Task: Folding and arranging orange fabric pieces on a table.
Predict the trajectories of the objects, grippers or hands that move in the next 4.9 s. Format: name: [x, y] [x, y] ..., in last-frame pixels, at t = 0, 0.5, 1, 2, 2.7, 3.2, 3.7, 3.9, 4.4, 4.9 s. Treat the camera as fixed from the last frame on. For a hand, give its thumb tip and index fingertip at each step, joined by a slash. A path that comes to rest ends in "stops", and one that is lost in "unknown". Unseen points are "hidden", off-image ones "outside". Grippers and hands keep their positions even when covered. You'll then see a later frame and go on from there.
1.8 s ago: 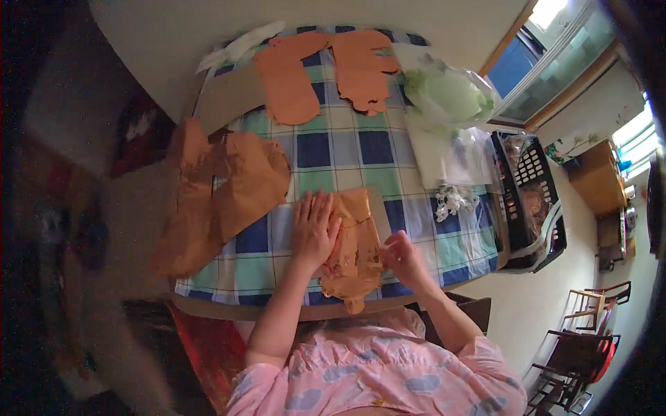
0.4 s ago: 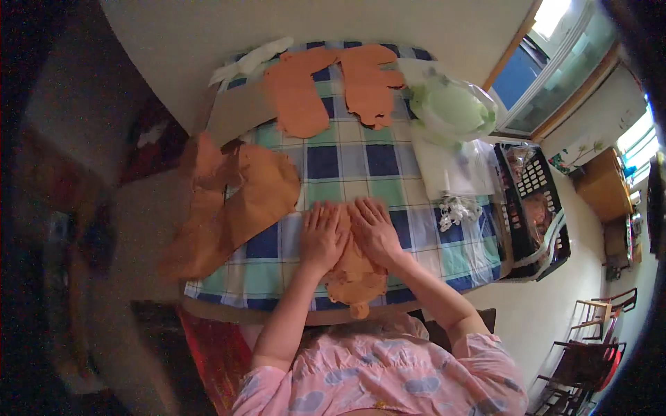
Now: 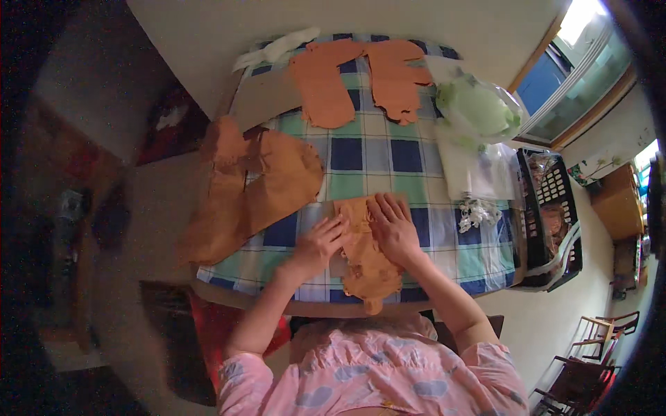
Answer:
folded orange foil piece: [367, 253] [368, 255] [368, 253] [378, 197] stops
brown cardboard backing card: [366, 235] [366, 235] [366, 235] [366, 235] [390, 225] [381, 269] [374, 281] stops
left hand: [329, 244]/[348, 231] [342, 246]/[353, 238] [358, 199]/[349, 196] [322, 163]/[314, 153] [341, 230]/[335, 219] [337, 260]/[328, 241] [332, 218]/[330, 213] [348, 219]/[348, 221] [370, 220]/[372, 207] [371, 222]/[374, 206]
right hand: [375, 225]/[373, 202] [375, 225]/[373, 202] [375, 224]/[371, 202] [393, 158]/[396, 156] [420, 199]/[430, 184] [424, 245]/[421, 238] [411, 206]/[414, 207] [412, 204]/[416, 205] [411, 205]/[415, 207] [418, 258]/[427, 250]

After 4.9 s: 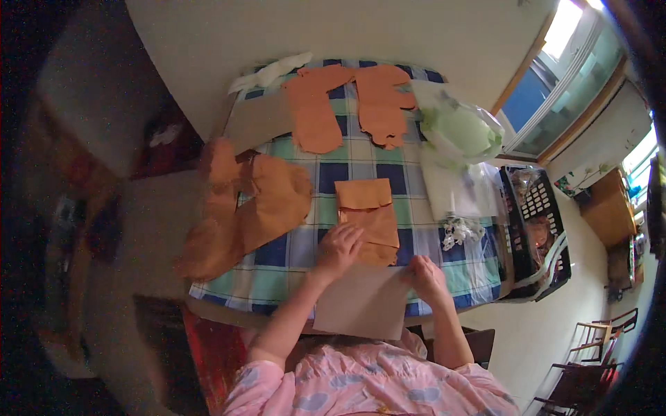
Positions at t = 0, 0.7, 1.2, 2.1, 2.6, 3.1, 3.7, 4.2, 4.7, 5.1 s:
folded orange foil piece: [367, 222] [366, 204] [366, 205] [362, 205] [374, 257] [372, 257] [365, 261] [364, 262] [369, 262] [364, 260]
brown cardboard backing card: [362, 301] [375, 265] [369, 264] [368, 269] stops
left hand: [359, 242]/[361, 227] [351, 223]/[351, 207] [339, 212]/[331, 204] [347, 219]/[341, 215] [344, 250]/[347, 246] [346, 254]/[348, 250] [325, 238]/[320, 233] [328, 232]/[328, 221] [365, 251]/[362, 227] [358, 269]/[351, 246]
right hand: [405, 276]/[414, 267] [401, 234]/[403, 228] [369, 271]/[367, 249] [365, 274]/[363, 254] [364, 279]/[364, 260] [429, 263]/[421, 254] [367, 252]/[366, 228] [366, 253]/[364, 233] [372, 255]/[367, 233] [372, 253]/[368, 230]

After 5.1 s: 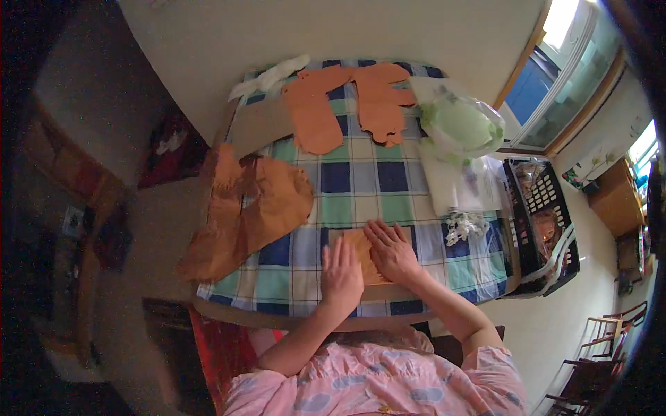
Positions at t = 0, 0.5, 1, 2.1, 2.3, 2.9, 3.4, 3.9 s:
folded orange foil piece: [365, 258] [371, 258] [372, 258] [377, 257] [375, 253] [371, 246] [368, 254] [374, 251]
brown cardboard backing card: [368, 270] [368, 270] [371, 271] [486, 224] [411, 172] [362, 236] [361, 244] [363, 244]
left hand: [360, 267]/[352, 245] [367, 261]/[354, 232] [365, 262]/[351, 233] [368, 274]/[358, 241] [377, 294]/[380, 264] [376, 275]/[378, 257] [362, 250]/[355, 226] [363, 250]/[355, 226]
right hand: [374, 251]/[369, 228] [381, 250]/[382, 224] [393, 311]/[387, 286] [519, 246]/[520, 238] [447, 199]/[447, 192] [405, 238]/[405, 230] [372, 235]/[369, 213] [453, 240]/[453, 226]

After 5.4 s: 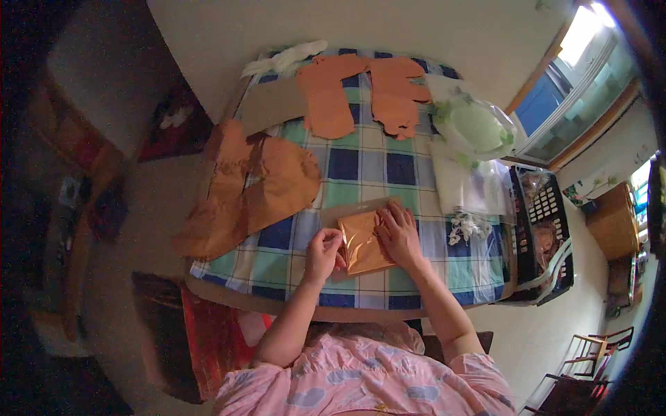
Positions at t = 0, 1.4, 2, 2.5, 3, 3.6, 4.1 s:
clear plastic bag with printed text: hidden hidden hidden [478, 184] [469, 188] [364, 181] [365, 183]
left hand: [341, 236]/[339, 237] [369, 250]/[362, 224] [372, 257]/[356, 226] [348, 245]/[335, 220] stops
right hand: [378, 229]/[382, 210] [380, 229]/[381, 210] [453, 188]/[462, 177] [465, 186]/[471, 184] [480, 181]/[482, 179] [391, 186]/[392, 179] [405, 216]/[411, 214]

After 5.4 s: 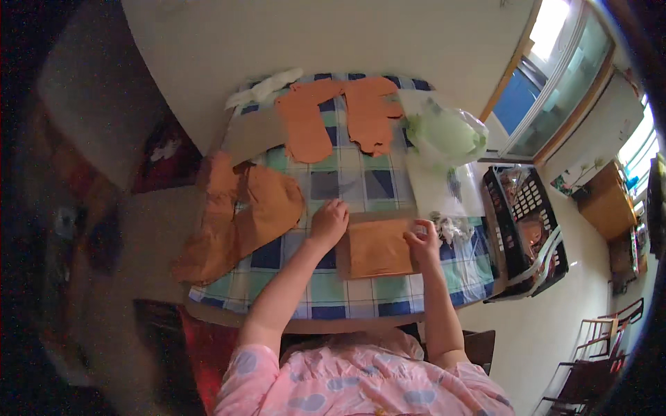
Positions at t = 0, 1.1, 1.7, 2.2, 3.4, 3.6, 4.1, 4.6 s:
folded orange foil piece: [381, 248] [366, 255] [363, 249] [361, 247] [357, 238] [355, 233] [353, 228] [343, 223]
brown cardboard backing card: [379, 244] [362, 253] [360, 248] [358, 248] [357, 237] [355, 234] [353, 228] [345, 224]
clear plastic bag with printed text: [359, 191] [348, 194] [348, 194] [348, 194] [348, 194] [348, 194] [352, 209] [348, 214]
left hand: [342, 215]/[340, 212] [342, 226]/[341, 224] [346, 228]/[344, 226] [347, 231]/[346, 226] [328, 233]/[326, 224] [318, 244]/[305, 231] [333, 221]/[346, 213] [347, 225]/[360, 219]
right hand: [405, 232]/[414, 222] [394, 235]/[395, 227] [373, 280]/[364, 266] [376, 281]/[361, 267] [377, 263]/[360, 250] [375, 256]/[356, 240] [367, 254]/[347, 236] [360, 249]/[346, 231]

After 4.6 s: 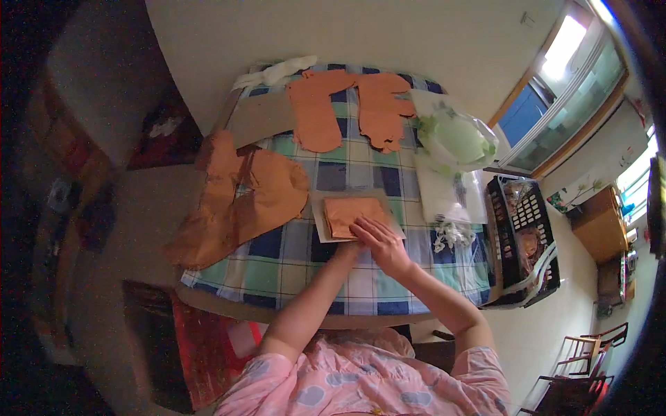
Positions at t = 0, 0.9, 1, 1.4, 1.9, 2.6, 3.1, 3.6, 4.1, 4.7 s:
folded orange foil piece: [355, 217] [353, 208] [357, 204] [356, 210] [361, 229] stops
brown cardboard backing card: [356, 218] [352, 207] [356, 203] [355, 210] [359, 228] stops
clear plastic bag with printed text: [353, 208] [352, 208] [357, 207] [355, 214] [359, 230] stops
left hand: [350, 220]/[364, 214] [372, 239]/[374, 234] [376, 240]/[378, 235] [381, 269]/[383, 265] [347, 281]/[351, 263] [340, 279]/[347, 265] [341, 279]/[347, 267] [341, 279]/[347, 267] [343, 279]/[348, 268] [346, 276]/[351, 267]
right hand: [366, 245]/[354, 226] [367, 246]/[362, 230] [368, 245]/[363, 227] [365, 252]/[361, 237] [449, 259]/[450, 259] [406, 287]/[410, 289] [400, 288]/[405, 289] [398, 263]/[407, 268] [401, 270]/[399, 262] [404, 254]/[408, 254]

